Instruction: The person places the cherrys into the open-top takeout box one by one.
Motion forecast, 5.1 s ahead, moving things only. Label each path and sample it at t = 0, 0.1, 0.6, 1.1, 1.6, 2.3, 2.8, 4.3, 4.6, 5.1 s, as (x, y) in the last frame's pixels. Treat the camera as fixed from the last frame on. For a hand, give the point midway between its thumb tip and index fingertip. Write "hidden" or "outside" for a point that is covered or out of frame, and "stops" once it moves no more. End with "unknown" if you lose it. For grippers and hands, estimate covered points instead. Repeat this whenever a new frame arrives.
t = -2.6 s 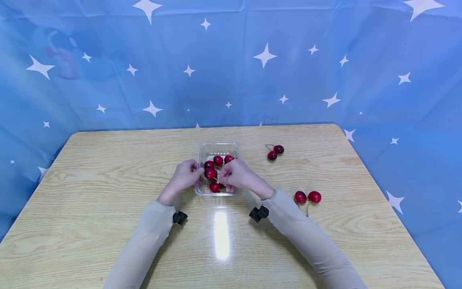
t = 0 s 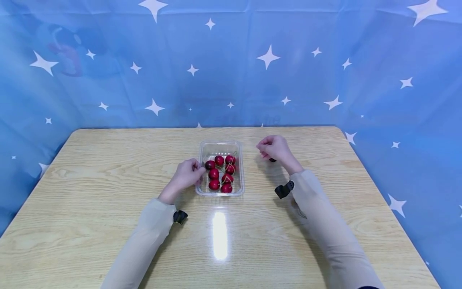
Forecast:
pair of red cherries: (273, 159) (273, 159) (273, 159) (273, 159) (274, 156) (274, 157) (274, 157) (271, 151) (269, 152) (265, 150)
right hand: (263, 147) (265, 146) (268, 144) (272, 146) (274, 148) (277, 147) (276, 147) (282, 141) (281, 142) (278, 140)

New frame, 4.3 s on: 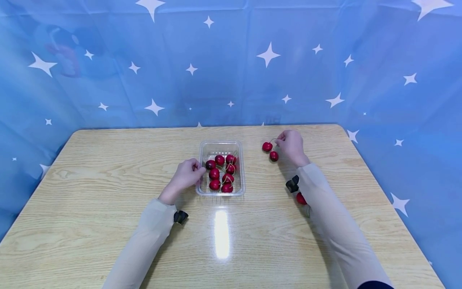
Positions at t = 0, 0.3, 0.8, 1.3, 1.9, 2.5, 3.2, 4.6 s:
pair of red cherries: (271, 151) (269, 152) (265, 150) (261, 150) (254, 152) (246, 153) (231, 161) (221, 169)
right hand: (283, 140) (282, 141) (279, 139) (276, 138) (269, 139) (260, 141) (246, 148) (239, 157)

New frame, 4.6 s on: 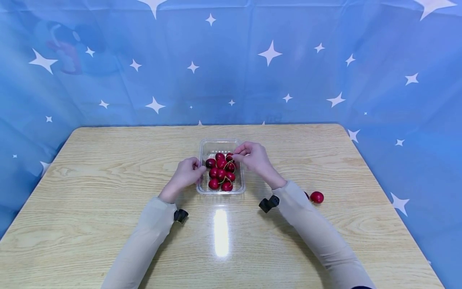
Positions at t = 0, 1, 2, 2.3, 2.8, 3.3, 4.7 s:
right hand: (240, 156) (255, 153) (274, 157) (280, 159) (294, 164) (304, 178) (314, 210)

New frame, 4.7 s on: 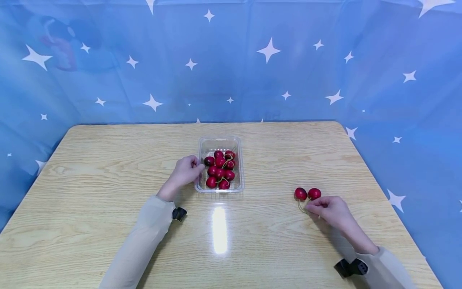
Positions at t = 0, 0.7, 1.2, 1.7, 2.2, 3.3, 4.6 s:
pair of red cherries: (308, 194) (305, 193) (303, 190) (295, 186) (287, 180) (278, 163) (265, 151)
right hand: (312, 208) (314, 207) (312, 201) (304, 196) (296, 191) (285, 174) (271, 161)

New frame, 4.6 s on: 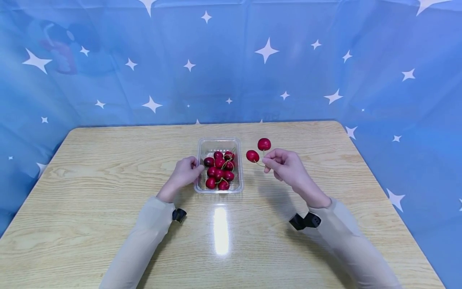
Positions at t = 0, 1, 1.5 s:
pair of red cherries: (258, 151) (239, 151) hidden
right hand: (270, 161) (250, 160) unknown

